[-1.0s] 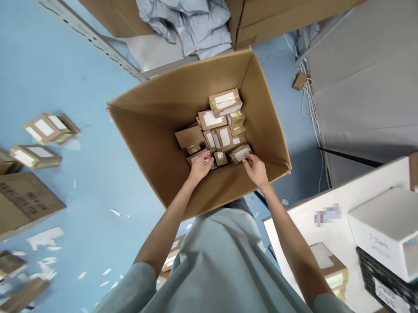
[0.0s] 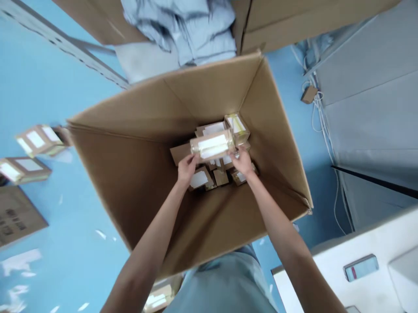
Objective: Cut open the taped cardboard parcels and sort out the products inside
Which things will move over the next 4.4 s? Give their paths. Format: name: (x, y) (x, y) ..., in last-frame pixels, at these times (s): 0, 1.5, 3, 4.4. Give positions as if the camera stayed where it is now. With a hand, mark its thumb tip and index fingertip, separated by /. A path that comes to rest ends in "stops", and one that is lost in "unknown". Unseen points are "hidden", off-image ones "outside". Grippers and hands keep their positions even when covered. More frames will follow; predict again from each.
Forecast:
small taped cardboard parcel: (212, 145) outside outside outside
left hand: (199, 154)/(199, 154) outside outside outside

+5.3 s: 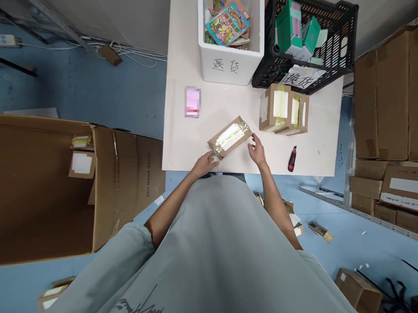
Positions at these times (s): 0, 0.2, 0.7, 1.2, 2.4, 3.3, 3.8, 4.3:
small taped cardboard parcel: (230, 137) (228, 142) (226, 154) (226, 145) (228, 156) (229, 149) (235, 150) (236, 149)
left hand: (219, 162)/(215, 152) (216, 163)/(211, 148) (208, 154)/(206, 147) (210, 160)/(208, 151) (211, 158)/(208, 152) (214, 157)/(213, 149) (220, 162)/(217, 147) (226, 169)/(226, 152)
right hand: (247, 142)/(252, 132) (245, 151)/(249, 139) (242, 164)/(246, 154) (238, 162)/(244, 155) (240, 168)/(246, 159) (246, 158)/(245, 154) (249, 163)/(252, 160) (249, 162)/(248, 158)

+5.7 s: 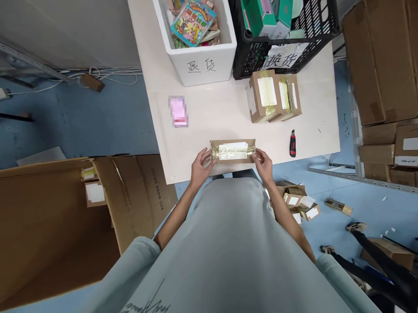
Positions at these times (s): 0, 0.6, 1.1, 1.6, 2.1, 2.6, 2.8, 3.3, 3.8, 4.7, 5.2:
small taped cardboard parcel: (233, 151) (243, 150) (245, 147) (245, 147) (247, 145) (242, 149) (240, 148) stops
tall taped cardboard parcel: (264, 96) (264, 96) (262, 94) (278, 90) stops
taped cardboard parcel: (288, 96) (288, 96) (296, 93) (304, 89) stops
red and black utility knife: (293, 143) (293, 143) (293, 143) (293, 143) (293, 138) (281, 135) (266, 137) (238, 148) (234, 148) (297, 132) (257, 144)
left hand: (215, 160)/(207, 148) (230, 158)/(217, 151) (261, 109)/(249, 102) (275, 106)/(268, 96) (248, 136)/(240, 130) (227, 152)/(224, 150) (225, 152)/(224, 147) (225, 154)/(225, 146) (224, 154)/(225, 146) (224, 153)/(222, 146) (226, 149)/(223, 145)
right hand: (253, 154)/(253, 149) (265, 147)/(261, 145) unknown

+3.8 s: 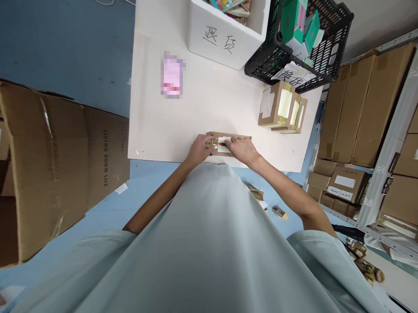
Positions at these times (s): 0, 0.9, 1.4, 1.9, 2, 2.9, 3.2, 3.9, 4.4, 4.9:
small taped cardboard parcel: (229, 144) (228, 144) (229, 143) (229, 145) (229, 144) (237, 145) (236, 145) stops
red and black utility knife: (229, 144) (283, 149) (248, 148) (252, 148) (258, 147) (268, 144) (273, 145) (259, 154) (256, 156) (254, 160)
left hand: (212, 147)/(216, 138) (212, 145)/(212, 137) (217, 142)/(214, 137) (216, 141)/(213, 137) (216, 141)/(214, 137) (248, 149)/(244, 136) stops
right hand: (231, 145)/(228, 144) (269, 150)/(268, 151) (247, 149)/(239, 145) (243, 152)/(240, 150) (248, 151)/(245, 150) (262, 144)/(256, 145) (266, 146)/(260, 148) (259, 155)/(257, 147) (257, 157)/(255, 150) (256, 164)/(252, 160)

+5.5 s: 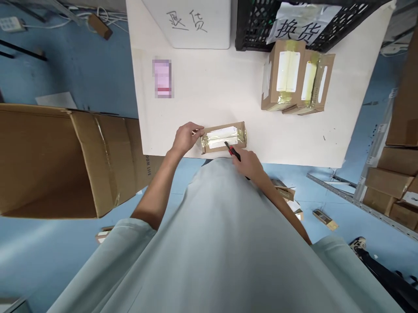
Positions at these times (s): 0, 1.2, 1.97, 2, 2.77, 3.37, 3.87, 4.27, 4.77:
small taped cardboard parcel: (223, 137) (225, 139) (221, 146) (221, 145) (221, 146) (226, 128) (215, 124) (204, 118) (228, 121)
red and black utility knife: (234, 153) (212, 158) (214, 155) (214, 154) (265, 136) stops
left hand: (205, 130)/(204, 127) (203, 132)/(206, 131) (204, 133)/(205, 132) (204, 133)/(205, 132) (203, 134)/(199, 129) (213, 132)/(200, 113) (207, 133)/(198, 114) (203, 126)/(195, 108) (214, 129)/(211, 114)
right hand: (234, 155)/(231, 150) (215, 159)/(212, 160) (212, 155)/(206, 154) (212, 155)/(206, 154) (256, 144)/(259, 137) (246, 128)/(248, 122) unknown

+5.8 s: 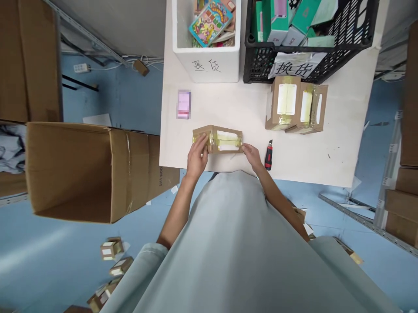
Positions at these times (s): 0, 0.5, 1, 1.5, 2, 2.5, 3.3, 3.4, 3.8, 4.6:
small taped cardboard parcel: (218, 140) (237, 146) (236, 146) (235, 147) (235, 147) (236, 147) (241, 147) (241, 146) (245, 145) (238, 146)
red and black utility knife: (268, 156) (269, 150) (251, 153) (229, 156) (223, 149) (224, 148) (274, 138) (275, 138) (277, 148) (265, 145)
left hand: (209, 145)/(209, 136) (216, 150)/(218, 149) (215, 141)/(217, 138) (217, 141)/(221, 139) (220, 146)/(222, 140) (220, 147)/(222, 140) (222, 146)/(222, 138) (222, 146)/(222, 138) (237, 143)/(238, 133) (256, 150)/(258, 143)
right hand: (242, 145)/(241, 144) (265, 153)/(265, 149) unknown

